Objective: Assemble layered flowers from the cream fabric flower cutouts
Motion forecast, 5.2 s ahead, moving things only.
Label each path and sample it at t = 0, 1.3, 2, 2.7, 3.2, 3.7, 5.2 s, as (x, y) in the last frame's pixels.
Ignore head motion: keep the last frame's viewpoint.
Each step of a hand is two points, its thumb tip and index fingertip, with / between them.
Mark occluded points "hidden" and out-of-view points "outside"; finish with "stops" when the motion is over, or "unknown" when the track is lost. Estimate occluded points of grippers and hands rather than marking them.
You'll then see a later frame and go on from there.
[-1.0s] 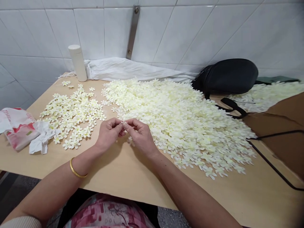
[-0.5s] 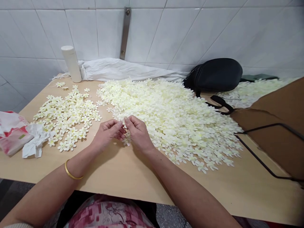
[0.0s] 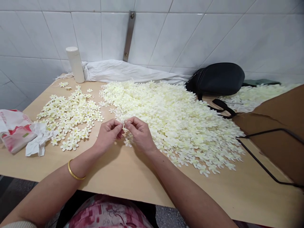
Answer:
cream layered fabric flower: (124, 129) (124, 130) (126, 127) (101, 144) (101, 144) (101, 144) (103, 147)
left hand: (126, 125)/(123, 130) (125, 123)/(123, 127) (121, 121)/(117, 125) (140, 100)/(138, 102) (120, 118)/(117, 122) (122, 103)/(117, 107) (95, 153)/(102, 150)
right hand: (125, 121)/(127, 128) (123, 121)/(130, 132) (128, 119)/(132, 130) (113, 135)/(111, 135) (125, 125)/(123, 114) (106, 138)/(107, 132) (122, 133)/(117, 131)

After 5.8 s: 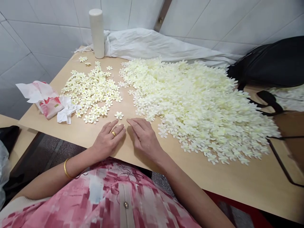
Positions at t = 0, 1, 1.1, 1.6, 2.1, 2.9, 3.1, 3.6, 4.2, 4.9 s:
cream layered fabric flower: hidden hidden (123, 129) (123, 130) (125, 130) (126, 130) (125, 129) (126, 129) (127, 130) (146, 115)
left hand: (117, 138)/(127, 131) (120, 139)/(128, 133) (118, 141)/(128, 135) (120, 145)/(127, 139) (125, 143)/(129, 136) (123, 146)/(127, 141) (123, 145)/(127, 140) (123, 145)/(128, 139) (119, 135)/(122, 130) (150, 117)/(144, 114)
right hand: (133, 130)/(123, 122) (127, 133)/(118, 127) (133, 131)/(124, 127) (130, 139)/(121, 132) (132, 143)/(121, 129) (136, 130)/(131, 127) (130, 128)/(127, 129) (130, 128)/(128, 125) (133, 127)/(130, 129) (150, 117)/(144, 123)

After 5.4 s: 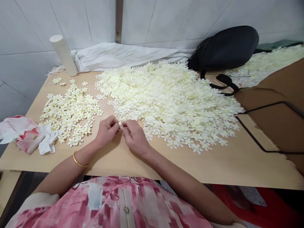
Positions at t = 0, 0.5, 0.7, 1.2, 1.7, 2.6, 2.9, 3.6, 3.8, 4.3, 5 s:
cream layered fabric flower: (120, 124) (121, 121) (120, 122) (121, 123) (122, 119) (123, 122) (127, 118) (126, 116) (125, 117) (122, 120) (125, 118)
left hand: (119, 126)/(118, 127) (121, 122)/(121, 123) (118, 123)/(120, 124) (121, 122)/(121, 121) (120, 122)/(123, 122) (123, 121)/(120, 121) (127, 119)/(125, 123) (127, 119)/(126, 114) (126, 118)/(123, 117) (122, 121)/(120, 120) (126, 119)/(122, 120)
right hand: (122, 127)/(120, 129) (121, 122)/(118, 122) (122, 123)/(115, 123) (123, 125)/(119, 125) (124, 123)/(120, 124) (125, 116)/(126, 122) (130, 114)/(130, 120) (127, 117)/(127, 116) (127, 118)/(126, 117) (126, 123)/(121, 125) (127, 114)/(129, 121)

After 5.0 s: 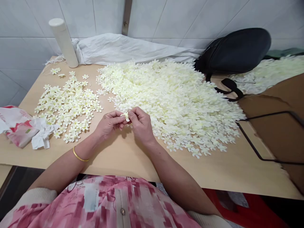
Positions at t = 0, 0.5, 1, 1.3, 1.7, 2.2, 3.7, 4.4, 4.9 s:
cream layered fabric flower: (126, 116) (125, 115) (126, 113) (139, 108) (131, 111) (134, 113) (132, 116) (117, 125) (118, 111)
left hand: (127, 118)/(123, 119) (127, 116)/(124, 120) (122, 111)/(124, 111) (128, 114)/(127, 121) (134, 109)/(130, 111) (134, 112)/(130, 113) (132, 113)/(128, 117) (122, 115)/(124, 118) (108, 96)/(122, 103)
right hand: (129, 112)/(131, 120) (127, 117)/(123, 112) (131, 113)/(127, 117) (140, 105)/(141, 118) (134, 108)/(131, 113) (140, 102)/(135, 108) (135, 110)/(135, 115) (169, 85)/(169, 92) (148, 97)/(142, 98)

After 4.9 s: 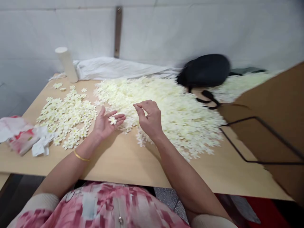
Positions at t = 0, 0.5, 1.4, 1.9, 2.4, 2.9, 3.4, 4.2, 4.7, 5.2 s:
cream layered fabric flower: (113, 120) (114, 123) (118, 123) (116, 120) (116, 122) (119, 123) (119, 123) (114, 129) (118, 127) (114, 125)
left hand: (104, 108)/(116, 113) (108, 112)/(117, 117) (119, 121)/(119, 121) (117, 121)/(115, 122) (116, 120)/(116, 122) (119, 123)/(117, 124) (119, 122)/(117, 124) (118, 122)/(116, 123) (121, 123)/(118, 127) (116, 115)/(117, 121)
right hand: (137, 108)/(132, 109) (118, 124)/(116, 124) (120, 121)/(118, 124) (120, 122)/(116, 117) (120, 122)/(117, 123) (120, 121)/(122, 124) (120, 118)/(124, 124) (120, 122)/(117, 124) (120, 119)/(123, 125) (142, 105)/(141, 108)

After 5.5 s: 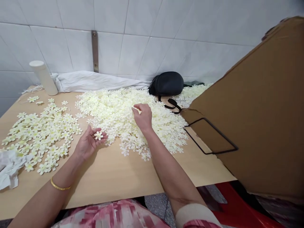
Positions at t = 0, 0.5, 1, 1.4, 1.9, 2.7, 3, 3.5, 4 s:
cream layered fabric flower: (98, 135) (99, 136) (101, 137) (106, 135) (103, 134) (105, 137) (105, 138) (96, 135) (103, 135)
left hand: (93, 124)/(100, 129) (91, 126)/(99, 129) (95, 127)/(104, 130) (103, 134)/(106, 136) (103, 133)/(103, 136) (106, 136)/(105, 140) (105, 135)/(104, 137) (96, 131)/(94, 134) (101, 132)/(102, 133)
right hand: (133, 108)/(133, 109) (102, 138)/(97, 136) (107, 135)/(104, 139) (108, 132)/(108, 137) (106, 135)/(103, 136) (107, 131)/(109, 137) (106, 131)/(107, 136) (106, 135)/(106, 139) (104, 134)/(105, 136)

